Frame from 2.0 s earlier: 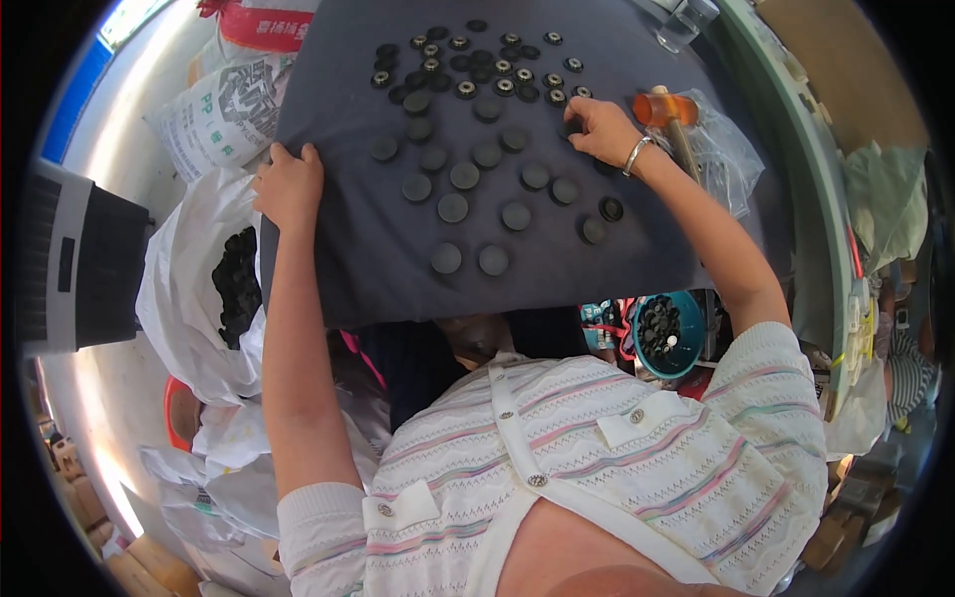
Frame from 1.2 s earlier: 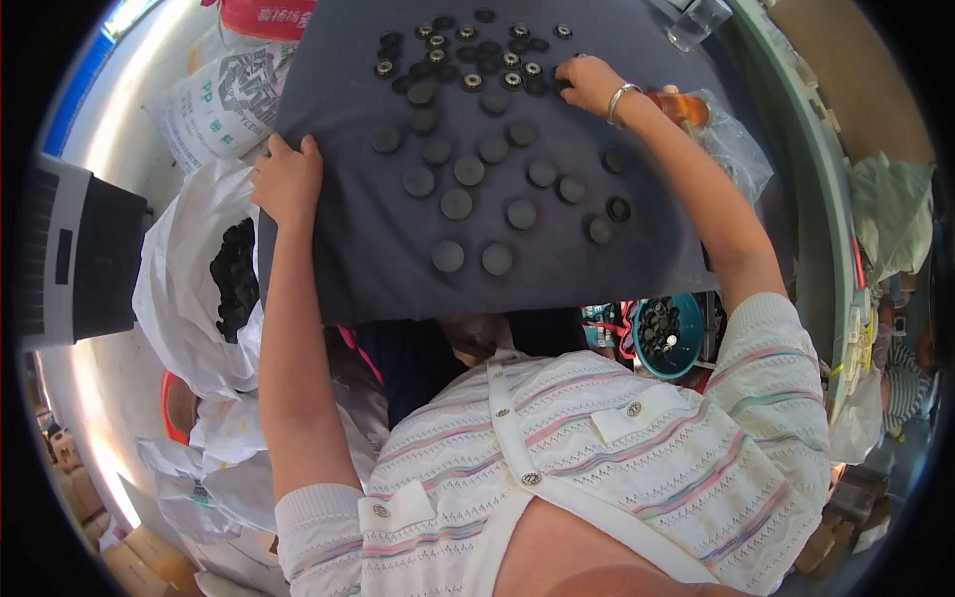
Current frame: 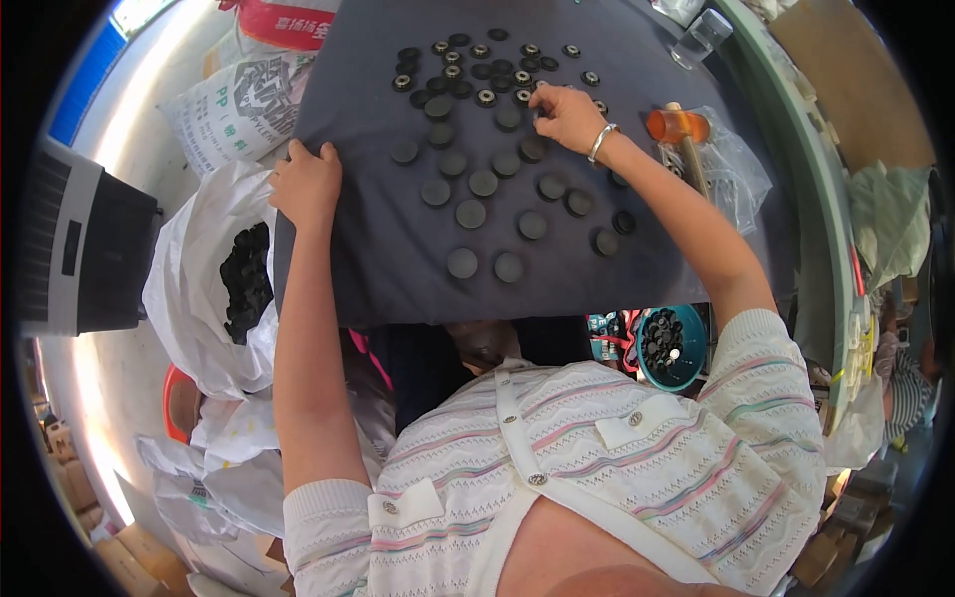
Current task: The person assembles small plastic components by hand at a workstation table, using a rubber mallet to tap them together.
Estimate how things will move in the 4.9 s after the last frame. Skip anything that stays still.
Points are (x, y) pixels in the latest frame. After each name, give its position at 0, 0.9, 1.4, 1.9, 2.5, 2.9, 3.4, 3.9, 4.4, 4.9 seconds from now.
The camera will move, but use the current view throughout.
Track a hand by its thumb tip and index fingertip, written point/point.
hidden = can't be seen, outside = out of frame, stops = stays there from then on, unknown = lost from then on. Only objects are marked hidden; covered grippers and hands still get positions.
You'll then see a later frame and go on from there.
round black plastic cap: hidden hidden (550, 55) (610, 99) (598, 99) (604, 96) stops
right hand: (537, 120)/(538, 106) (572, 93)/(562, 79) (552, 66)/(549, 52) (614, 105)/(611, 91) (605, 106)/(594, 88) (605, 103)/(596, 89) (476, 88)/(471, 77) (465, 95)/(469, 84) (432, 84)/(433, 70) (394, 117)/(388, 113)

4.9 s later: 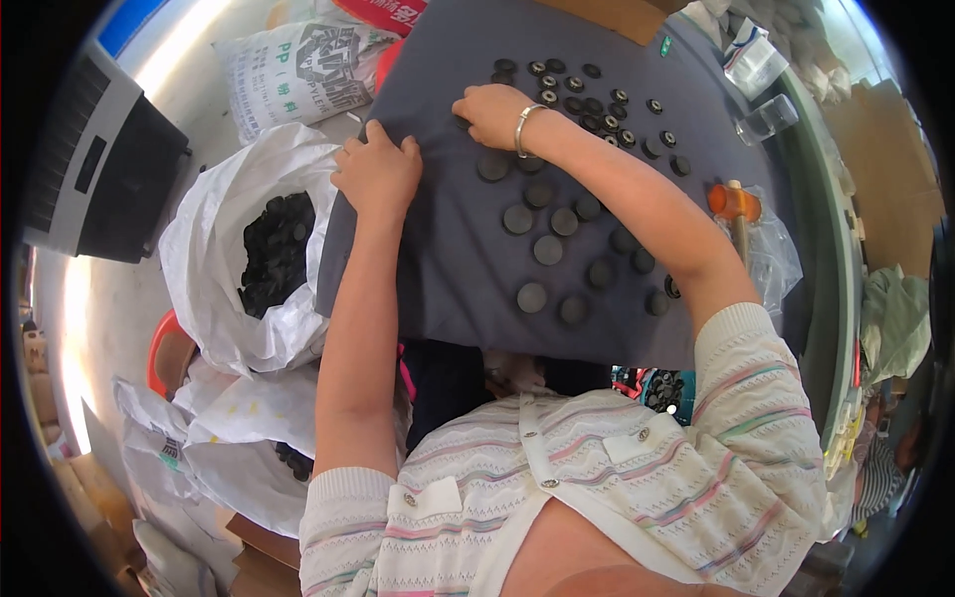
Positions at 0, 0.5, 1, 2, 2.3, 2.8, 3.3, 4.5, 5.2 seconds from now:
black plastic wheel with metal bearing: (498, 93) (498, 93) (473, 97) stops
black plastic wheel with metal bearing: (549, 97) (549, 97) (549, 97) (549, 97) (549, 97) (549, 97) hidden (531, 96) (527, 95)
left hand: (404, 141)/(370, 129) (404, 140)/(373, 131) (403, 139)/(370, 128) (404, 139)/(371, 130) (405, 139)/(371, 128) (402, 141)/(369, 130) (415, 135)/(405, 129) (413, 135)/(376, 123) (405, 139)/(367, 124)
right hand: (477, 125)/(471, 118) (511, 100)/(497, 79) (481, 105)/(472, 87) (521, 106)/(508, 92) (509, 92)/(500, 72) (555, 85)/(545, 67) (567, 96)/(558, 76) (524, 102)/(520, 87) (590, 69)/(594, 57)

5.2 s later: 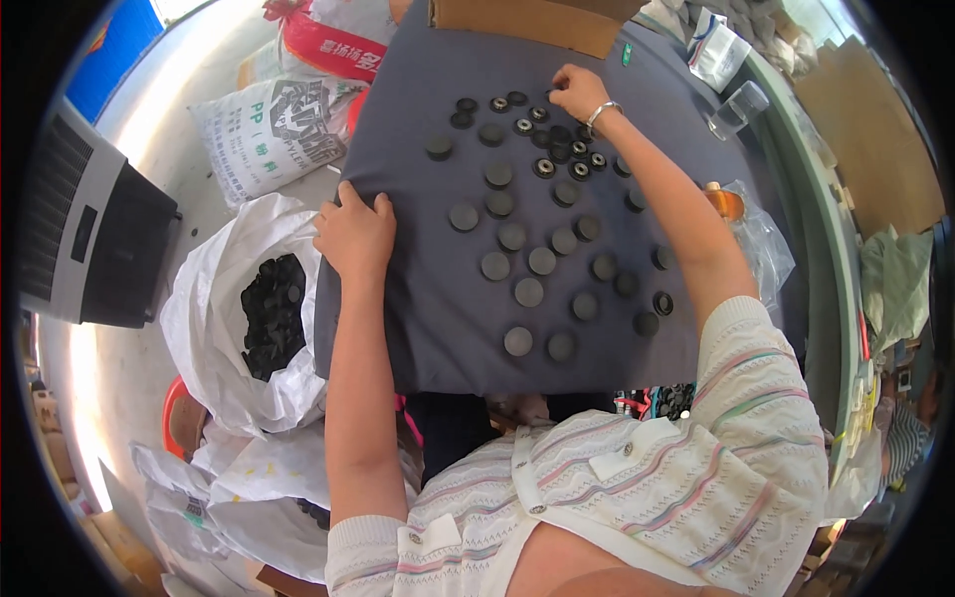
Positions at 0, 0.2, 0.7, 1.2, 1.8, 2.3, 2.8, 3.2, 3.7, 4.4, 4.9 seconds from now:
right hand: (550, 95)/(553, 81) (558, 114)/(556, 99) (544, 116)/(530, 99) (534, 100)/(526, 84) (526, 87)/(520, 71) (528, 95)/(520, 83) (502, 105)/(490, 93) (538, 69)/(531, 55) (555, 98)/(546, 79) (535, 119)/(523, 103) (519, 118)/(514, 103)

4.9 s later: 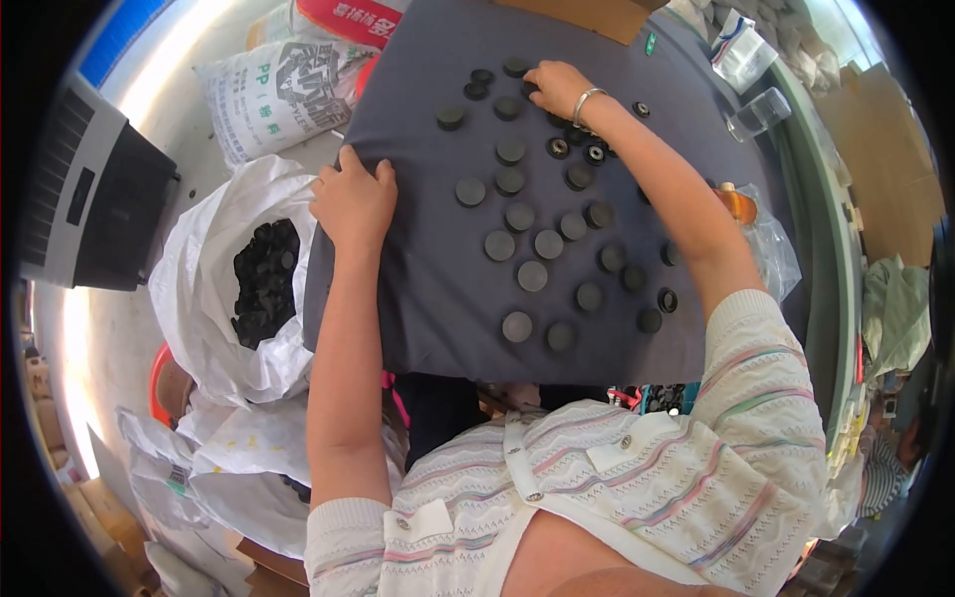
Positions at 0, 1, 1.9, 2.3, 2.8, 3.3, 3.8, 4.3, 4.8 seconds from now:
round black plastic cap: hidden (549, 118) (544, 141) stops
right hand: (535, 96)/(531, 80) (556, 125)/(545, 105) (576, 122)/(569, 102) (576, 137)/(564, 121) (664, 127)/(662, 115) (661, 139)/(655, 121) (655, 143)/(651, 126) (618, 116)/(601, 101) (615, 102)/(602, 92)

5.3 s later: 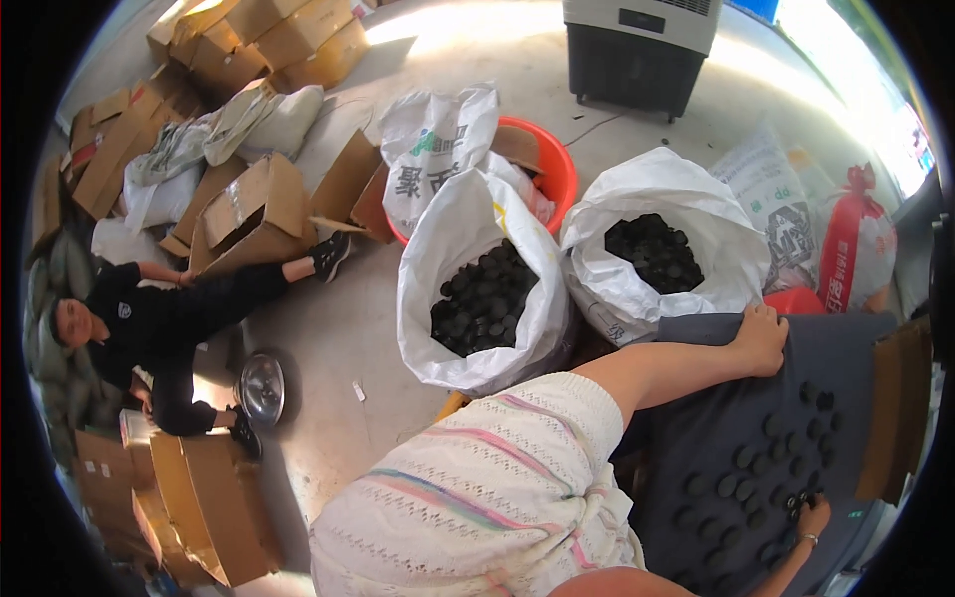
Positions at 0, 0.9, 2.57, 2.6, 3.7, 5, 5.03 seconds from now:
left hand: (774, 351)/(776, 322) (822, 315)/(823, 297) (766, 314)/(758, 296) (766, 307)/(759, 286) (771, 325)/(771, 296) (773, 335)/(771, 308) (773, 335)/(771, 308)
right hand: (804, 506)/(812, 495) (816, 556)/(829, 543) (832, 514)/(839, 509) (836, 516)/(840, 513) (813, 521)/(826, 511) (817, 481)/(826, 473) (819, 475)/(828, 467)

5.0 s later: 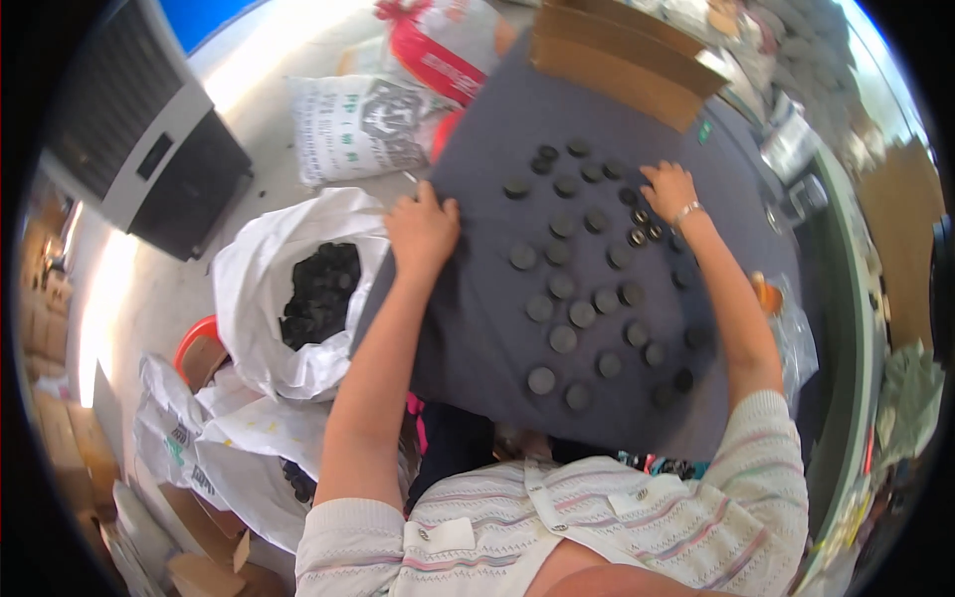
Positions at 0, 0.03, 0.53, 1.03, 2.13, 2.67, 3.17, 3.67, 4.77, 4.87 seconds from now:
right hand: (647, 187)/(644, 173) (641, 185)/(638, 170) (464, 14)/outside (630, 196)/(630, 180) (635, 194)/(640, 178) (654, 206)/(648, 187) (644, 195)/(638, 175) (673, 179)/(666, 167) (651, 202)/(645, 172) (656, 207)/(649, 174)

